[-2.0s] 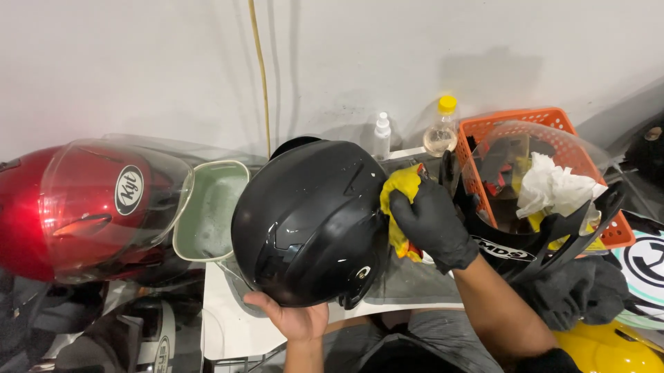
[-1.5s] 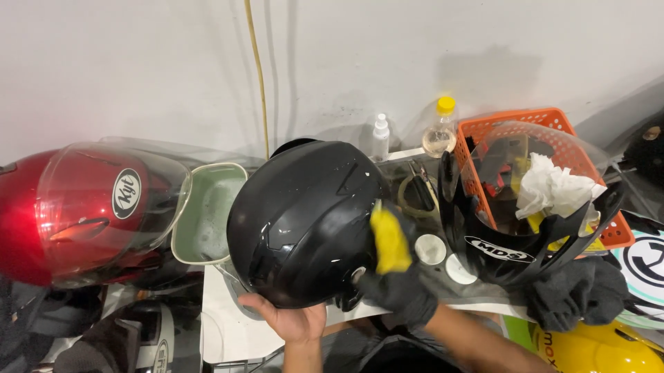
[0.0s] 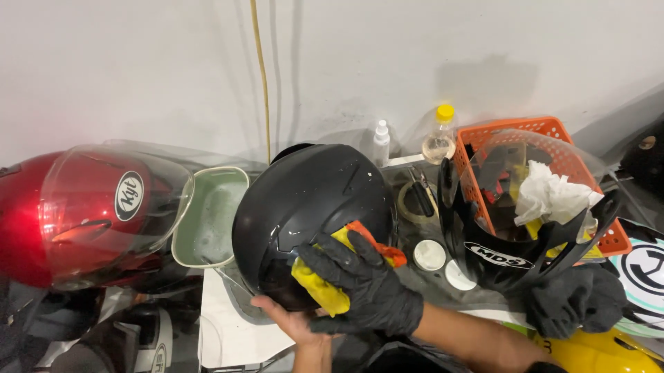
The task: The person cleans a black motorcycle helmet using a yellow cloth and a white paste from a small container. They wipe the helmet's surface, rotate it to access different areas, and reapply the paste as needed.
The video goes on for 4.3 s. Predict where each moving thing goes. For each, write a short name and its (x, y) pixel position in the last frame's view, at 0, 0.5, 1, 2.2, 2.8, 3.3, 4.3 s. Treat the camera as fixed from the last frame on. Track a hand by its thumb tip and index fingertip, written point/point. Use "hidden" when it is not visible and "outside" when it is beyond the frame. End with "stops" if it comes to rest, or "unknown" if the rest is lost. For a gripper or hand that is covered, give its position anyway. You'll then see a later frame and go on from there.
matte black motorcycle helmet: (313, 226) (313, 223) (318, 218) (307, 215) (305, 222) (307, 224) (313, 212)
yellow and orange cloth: (337, 267) (331, 277) (324, 270) (363, 237) (382, 186) (391, 195) (330, 240)
left hand: (256, 300)/(296, 250) (262, 298)/(305, 252) (271, 295)/(312, 246) (251, 290)/(273, 235) (250, 298)/(271, 243) (250, 299)/(274, 243) (265, 292)/(291, 236)
right hand: (304, 325)/(303, 259) (310, 354)/(294, 285) (314, 294)/(291, 277) (355, 250)/(349, 218) (376, 183)/(370, 163) (382, 199)/(376, 183) (329, 261)/(320, 231)

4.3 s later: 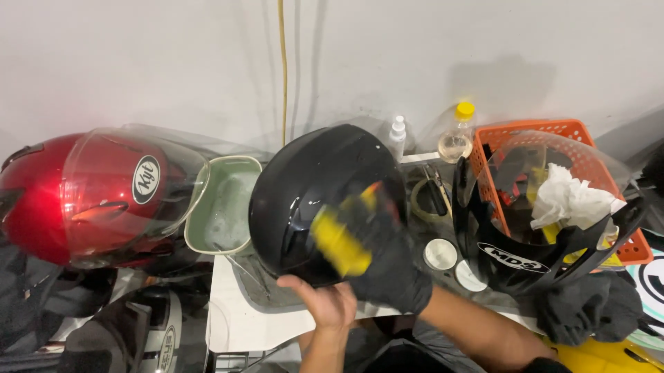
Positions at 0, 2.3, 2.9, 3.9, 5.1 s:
matte black motorcycle helmet: (327, 206) (320, 205) (331, 208) (330, 217) (335, 220)
yellow and orange cloth: (344, 234) (388, 186) (358, 230) (336, 270) (357, 276)
left hand: (277, 282)/(303, 229) (273, 282)/(291, 227) (281, 282)/(311, 231) (274, 290)/(301, 239) (287, 299)/(324, 259)
right hand: (343, 255)/(335, 225) (376, 197)/(368, 165) (351, 243)/(346, 207) (342, 273)/(333, 251) (377, 252)/(358, 256)

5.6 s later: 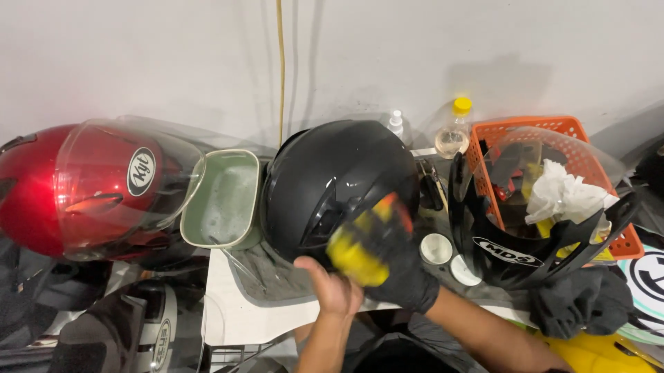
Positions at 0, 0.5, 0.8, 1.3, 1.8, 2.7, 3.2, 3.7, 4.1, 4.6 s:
matte black motorcycle helmet: (340, 198) (329, 191) (326, 190) (333, 196) (338, 198) (323, 206) (327, 205) (333, 205) (326, 204) (326, 205)
yellow and orange cloth: (363, 245) (359, 246) (384, 212) (351, 249) (336, 244) (395, 223) (372, 229) (337, 261) (407, 181) (412, 189)
left hand: (295, 262)/(336, 223) (266, 260)/(303, 204) (258, 250)/(297, 197) (272, 250)/(311, 205) (280, 258)/(320, 216) (252, 268)/(287, 215) (265, 270)/(296, 218) (267, 270)/(305, 220) (259, 265)/(292, 209) (258, 263)/(294, 209)
right hand: (384, 217)/(364, 219) (392, 189)/(395, 221) (371, 192)/(374, 206) (348, 230)/(345, 215) (331, 267)/(314, 241) (387, 225)/(392, 198) (357, 251)/(365, 205) (370, 234)/(356, 220) (393, 194)/(399, 177) (402, 195)/(408, 169)

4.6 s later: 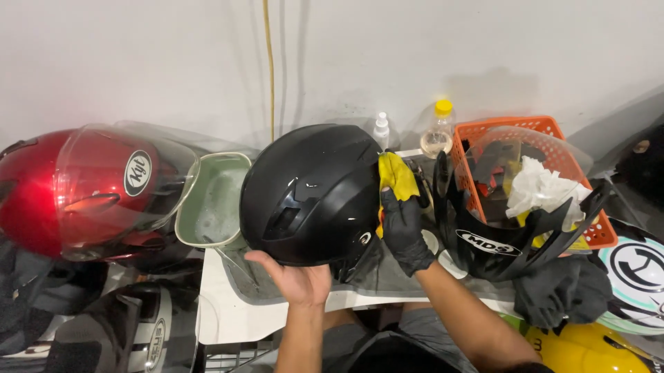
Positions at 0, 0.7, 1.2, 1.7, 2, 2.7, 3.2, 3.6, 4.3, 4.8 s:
matte black motorcycle helmet: (314, 199) (311, 191) (313, 183) (314, 182) (313, 182) (316, 185) (311, 192) (313, 196) (325, 219) (329, 220)
yellow and orange cloth: (396, 184) (398, 298) (451, 305) (457, 305) (465, 307) (492, 331) (522, 346) (517, 339) (462, 218) (342, 264)
left hand: (249, 254)/(284, 203) (225, 217)/(271, 177) (220, 192)/(272, 158) (221, 188)/(269, 155) (219, 191)/(264, 156) (229, 192)/(263, 163) (238, 197)/(261, 174) (243, 206)/(262, 183) (254, 262)/(275, 228) (272, 278)/(285, 249)
right hand: (387, 190)/(393, 166) (413, 296)/(396, 274) (473, 296)/(461, 281) (480, 296)/(460, 275) (488, 299)/(469, 278) (521, 331)/(502, 295) (562, 353)/(531, 305) (555, 343)/(526, 302) (463, 228)/(477, 223) (330, 283)/(326, 250)

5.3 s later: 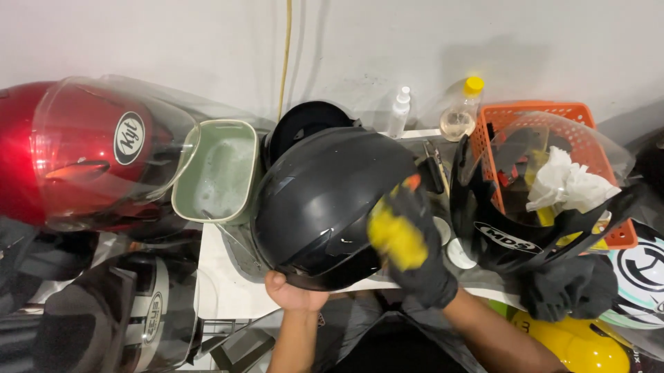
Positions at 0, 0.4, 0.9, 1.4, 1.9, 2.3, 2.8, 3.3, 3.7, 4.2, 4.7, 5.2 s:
yellow and orange cloth: (396, 230) (357, 254) (315, 259) (448, 199) (475, 276) (512, 291) (535, 288) (510, 266) (499, 286) (494, 293) (477, 259) (472, 266)
small container of white paste: (440, 231) (440, 231) (440, 231) (440, 231) (440, 231) (440, 231) (430, 234) (425, 291) (417, 290) (432, 288) (435, 322) (433, 317)
left hand: (282, 276)/(294, 234) (267, 269)/(291, 231) (276, 271)/(301, 242) (280, 270)/(297, 234) (392, 323)/(390, 318) (449, 265)/(441, 236) (444, 247)/(425, 207) (440, 307)/(427, 262) (434, 307)/(419, 262) (447, 303)/(436, 256) (443, 344)/(462, 300) (442, 342)/(455, 284)
right hand: (403, 211)/(404, 214) (348, 272)/(336, 244) (315, 271)/(303, 236) (459, 197)/(450, 175) (506, 255)/(479, 240) (508, 297)/(513, 271) (519, 292)/(522, 286) (497, 269)/(500, 254) (510, 290)/(504, 290) (489, 284)/(499, 273) (472, 275)/(492, 273) (466, 288)/(480, 242)

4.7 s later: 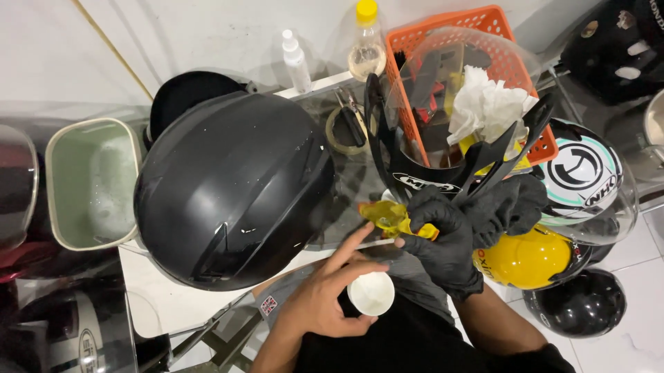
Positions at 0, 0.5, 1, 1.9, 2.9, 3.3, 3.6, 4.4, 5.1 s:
yellow and orange cloth: (397, 221) (394, 229) (396, 232) (400, 239) (438, 256) (405, 230) (394, 220) (451, 264) (427, 243)
small container of white paste: (369, 292) (364, 289) (361, 281) (381, 237) (379, 213) (379, 216) (379, 215) (370, 194) (357, 188)
left hand: (375, 316)/(386, 268) (370, 318)/(377, 254) (370, 311)/(374, 254) (395, 251)/(375, 222) (387, 217)/(372, 199) (390, 222)/(373, 205) (388, 217)/(377, 216) (381, 207)/(354, 174) (196, 318)/(241, 287)
right hand: (394, 239)/(413, 232) (393, 252)/(401, 198) (420, 251)/(403, 239) (419, 271)/(395, 242) (435, 245)/(423, 218) (413, 252)/(396, 223) (402, 250)/(383, 220) (455, 250)/(429, 230) (417, 302)/(399, 285)

